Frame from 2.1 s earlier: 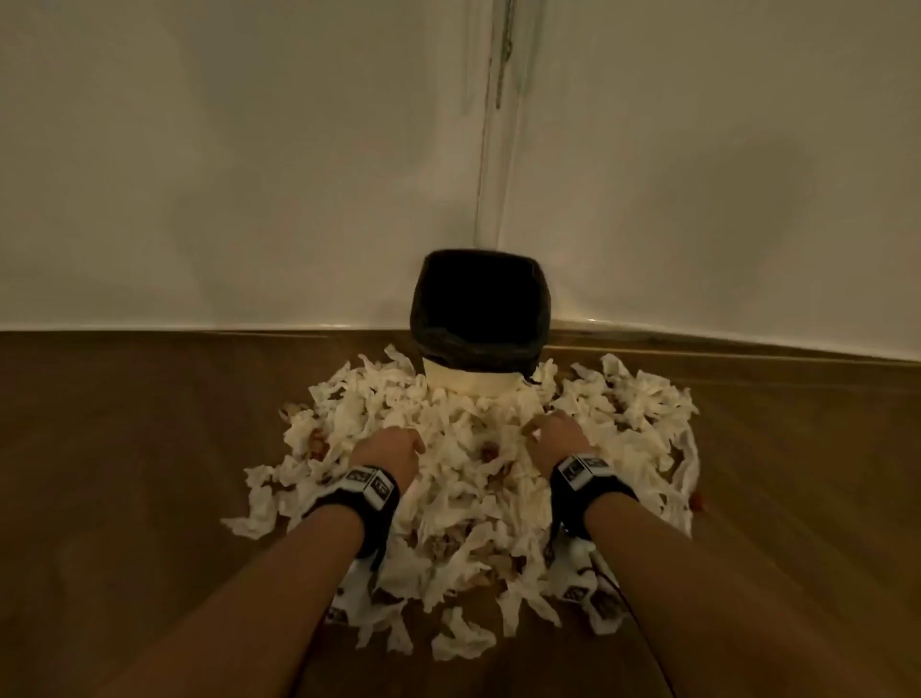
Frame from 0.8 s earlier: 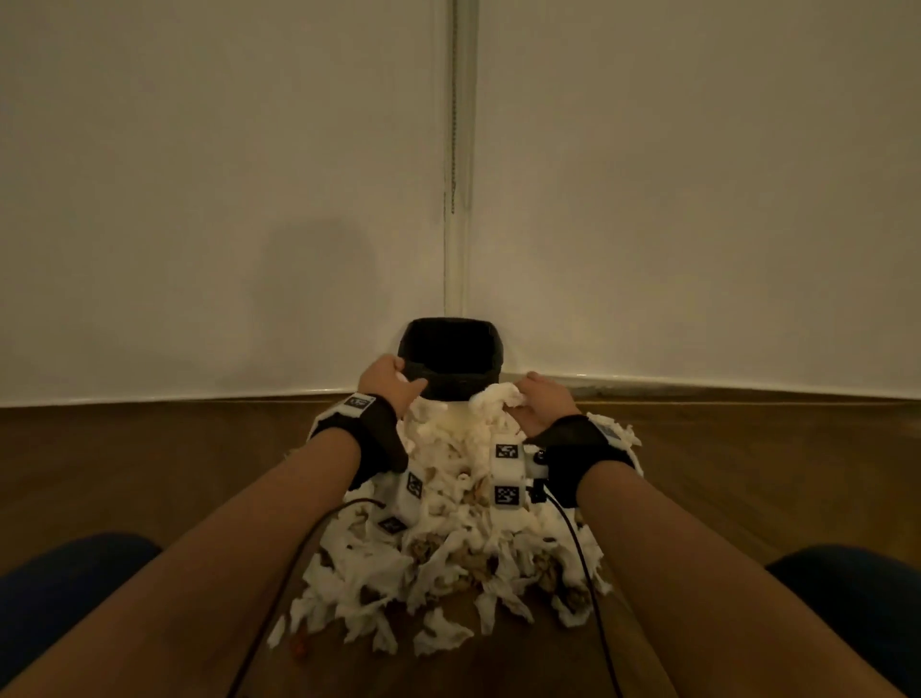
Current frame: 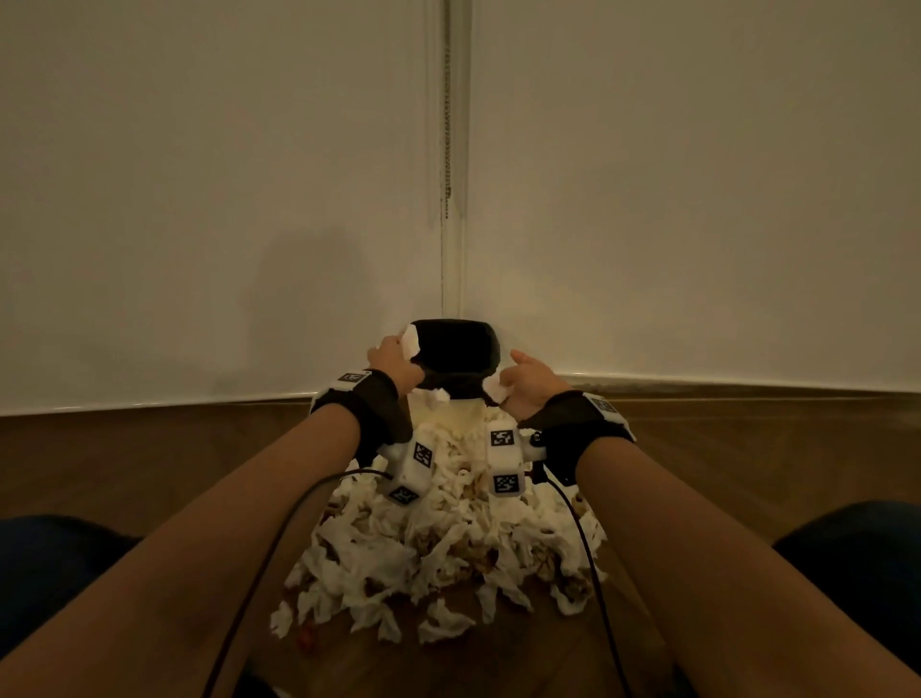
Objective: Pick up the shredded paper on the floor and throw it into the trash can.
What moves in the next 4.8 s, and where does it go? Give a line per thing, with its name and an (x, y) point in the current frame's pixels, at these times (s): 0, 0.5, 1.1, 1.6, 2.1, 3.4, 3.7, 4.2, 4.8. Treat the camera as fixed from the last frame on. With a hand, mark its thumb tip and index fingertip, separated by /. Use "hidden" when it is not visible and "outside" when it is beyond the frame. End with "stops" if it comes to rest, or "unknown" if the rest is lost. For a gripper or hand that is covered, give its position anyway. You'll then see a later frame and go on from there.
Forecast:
white paper strip: (410, 343) (421, 329) (443, 359) hidden hidden hidden hidden hidden hidden
white paper scrap: (495, 387) (498, 354) hidden hidden hidden hidden hidden hidden hidden
white paper scrap: hidden hidden hidden hidden hidden (466, 440) (459, 389) (433, 337) (421, 343)
white paper scrap: hidden hidden hidden hidden hidden (520, 437) (515, 383) (501, 373) (486, 363)
left hand: (421, 367)/(405, 348) (415, 332)/(420, 336) (424, 335)/(404, 317) (424, 437)/(440, 438) (444, 484)/(450, 488) (450, 441)/(468, 429) (449, 393)/(447, 387) (431, 335)/(438, 333) (415, 343)/(425, 333)
right hand: (496, 383)/(505, 358) (494, 351)/(492, 352) (492, 347)/(494, 338) (507, 445)/(493, 446) (488, 520)/(495, 494) (526, 439)/(530, 424) (523, 389)/(515, 376) (515, 342)/(494, 348) (481, 358)/(478, 347)

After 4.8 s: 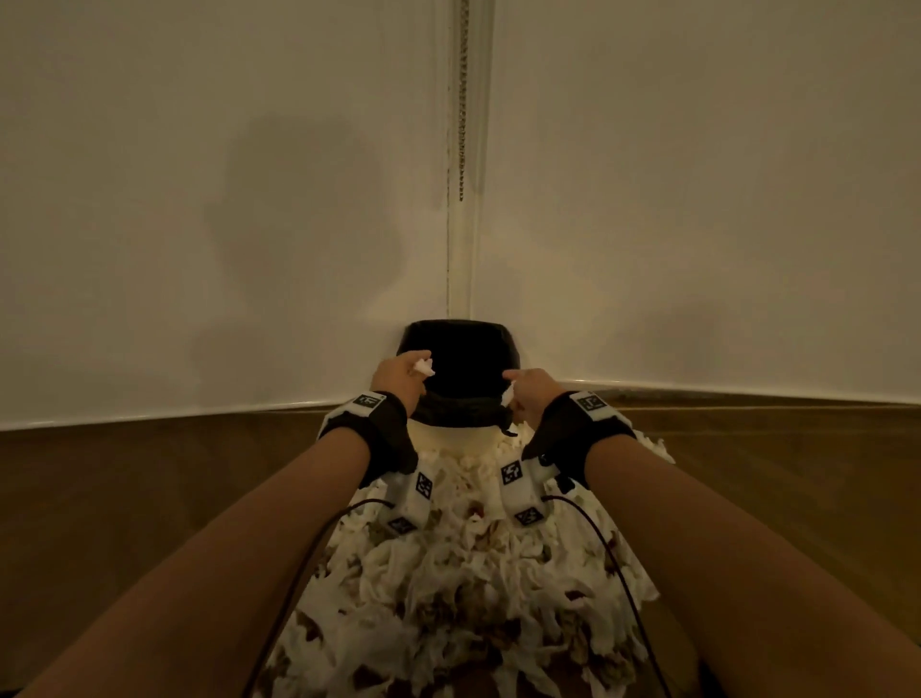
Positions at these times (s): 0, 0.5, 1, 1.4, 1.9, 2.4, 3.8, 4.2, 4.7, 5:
crumpled brown paper: (468, 587) (468, 587) (468, 587) (468, 587) (468, 587) (469, 597) (459, 341) hidden hidden hidden
left hand: (415, 369)/(428, 352) (424, 360)/(428, 348) (423, 509)/(430, 511) (420, 563)/(420, 560) (437, 615)/(454, 586) (451, 617)/(453, 590) (457, 351)/(440, 336) (468, 405)/(468, 393) (454, 513)/(458, 508) (425, 528)/(428, 525)
right hand: (500, 386)/(497, 374) (512, 385)/(515, 365) (533, 510)/(528, 514) (502, 581)/(504, 575) (488, 650)/(460, 609) (476, 594)/(489, 582) (533, 525)/(521, 524) (516, 552)/(523, 546) (522, 622)/(513, 582) (520, 550)/(512, 549)

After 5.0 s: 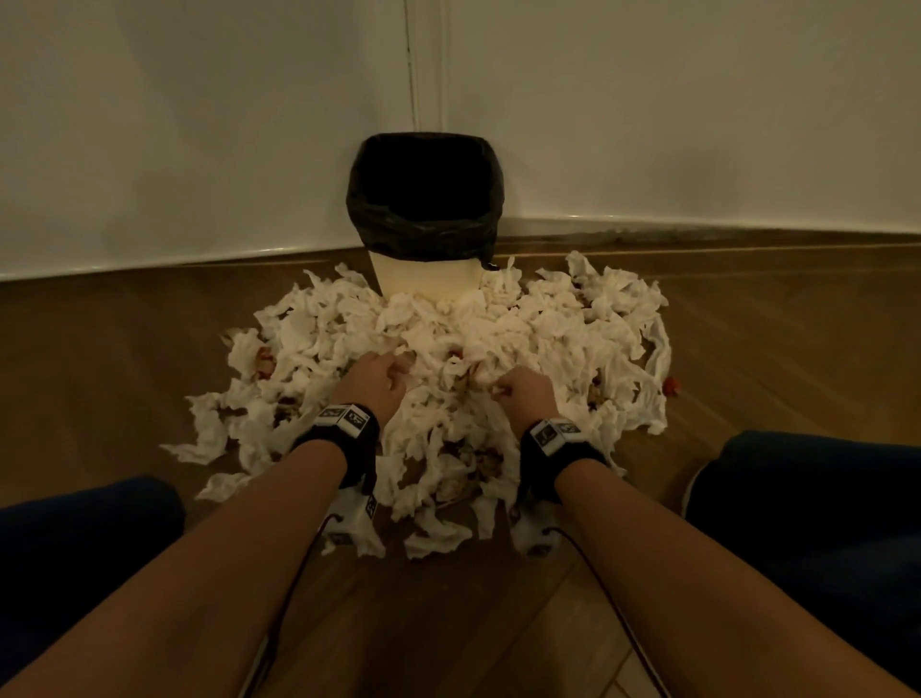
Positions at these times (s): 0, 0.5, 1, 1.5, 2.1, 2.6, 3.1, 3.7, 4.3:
white paper strip: (489, 381) (467, 167) hidden hidden hidden hidden hidden hidden hidden
crumpled white paper shred: hidden hidden hidden hidden hidden (407, 348) (420, 204) (404, 188) hidden
twisted white paper shred: hidden hidden hidden hidden hidden (479, 360) (511, 191) (457, 175) hidden
left hand: (398, 369)/(402, 368) (388, 378)/(386, 366) (377, 379)/(386, 372) (389, 380)/(393, 365) (410, 381)/(414, 375) (394, 346)/(405, 335) (394, 199)/(394, 175) (392, 178)/(375, 141) (414, 299)/(436, 301)
right hand: (501, 388)/(493, 389) (501, 171)/(492, 160) (475, 188)/(489, 166) (460, 352)/(460, 357) (452, 388)/(462, 366) (484, 357)/(486, 348) (501, 214)/(499, 205) (484, 201)/(465, 171) (515, 324)/(496, 324)

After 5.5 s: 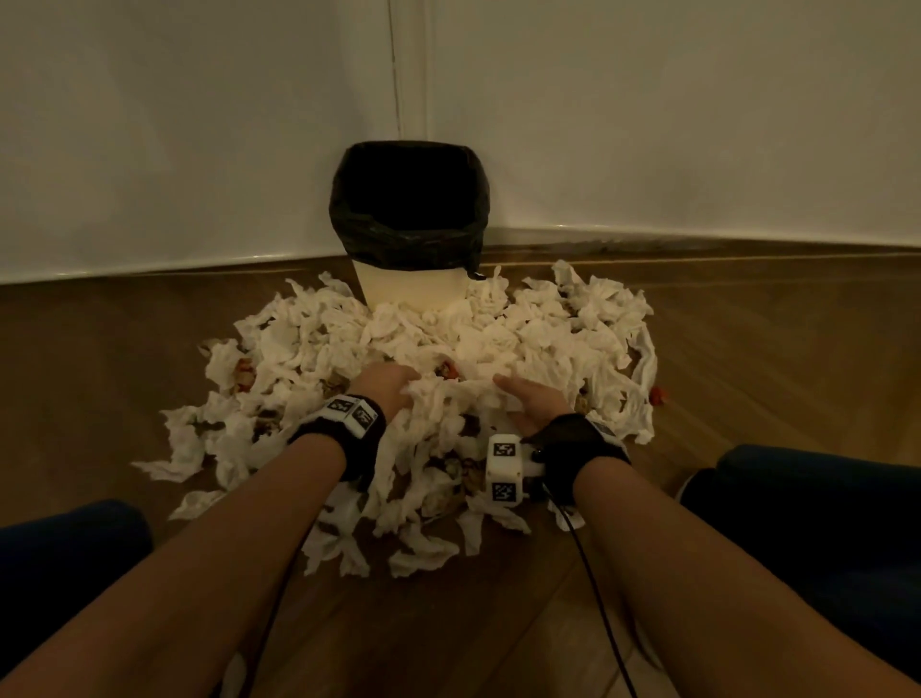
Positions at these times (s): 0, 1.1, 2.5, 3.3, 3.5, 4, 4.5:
bunch of white paper strips: (423, 387) (383, 97) (354, 63) (387, 150) (379, 129) (375, 102) (372, 76)
white paper wad: (499, 396) (521, 6) (561, 61) (517, 112) (495, 126) (512, 88) (527, 52)
left hand: (413, 394)/(417, 374) (330, 14)/outside (383, 23)/outside (368, 43)/(400, 72) (341, 72)/(395, 8) outside/(297, 22) (376, 54)/(379, 25)
right hand: (491, 378)/(499, 382) (527, 6)/outside outside/(523, 3) (510, 47)/(467, 45) (488, 102)/(459, 65) outside (512, 64)/(483, 48)

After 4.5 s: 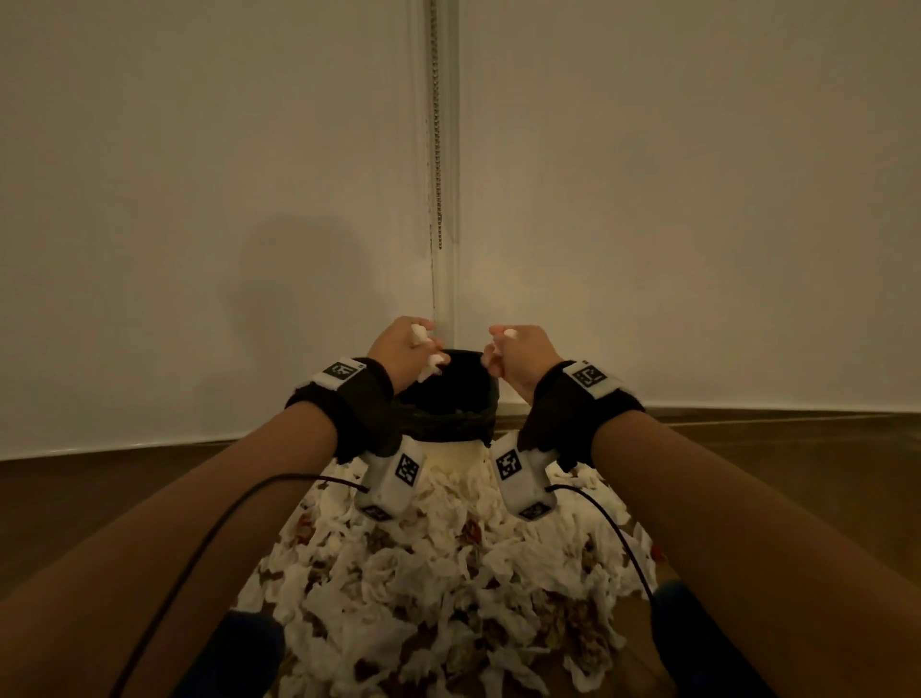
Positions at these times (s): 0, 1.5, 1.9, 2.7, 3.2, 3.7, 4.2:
bunch of white paper strips: (427, 351) hidden (432, 389) hidden hidden hidden hidden
white paper wad: (508, 337) hidden (478, 386) hidden hidden hidden hidden
left hand: (431, 344)/(432, 327) (393, 375)/(405, 393) (436, 374)/(428, 369) (493, 530)/(496, 529) (506, 532)/(506, 534) (473, 518)/(490, 494) (462, 508)/(474, 491)
right hand: (500, 344)/(485, 334) (494, 409)/(498, 402) (476, 378)/(480, 369) (535, 508)/(526, 511) (574, 547)/(563, 547) (523, 568)/(545, 548) (550, 561)/(551, 563)

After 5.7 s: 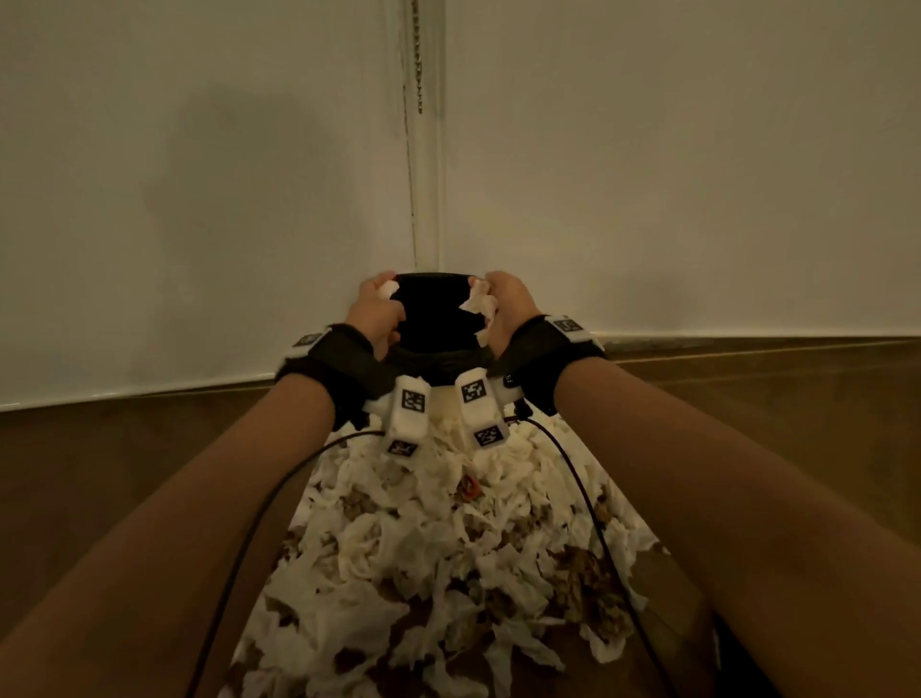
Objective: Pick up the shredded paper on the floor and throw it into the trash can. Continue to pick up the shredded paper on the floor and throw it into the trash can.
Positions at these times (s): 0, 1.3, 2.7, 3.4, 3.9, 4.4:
brown and white paper scraps: hidden hidden (574, 532) (478, 445) (388, 318) (411, 317)
white and tan paper scraps: hidden hidden (611, 557) (571, 458) (475, 323) (465, 306)
left hand: (398, 318)/(398, 275) (525, 525)/(542, 535) (583, 535)/(589, 525) (484, 438)/(481, 421) (401, 313)/(393, 303) (401, 292)/(376, 295)
right hand: (485, 278)/(469, 287) (606, 524)/(590, 527) (607, 580)/(601, 559) (567, 463)/(564, 444) (472, 328)/(476, 320) (464, 312)/(478, 298)

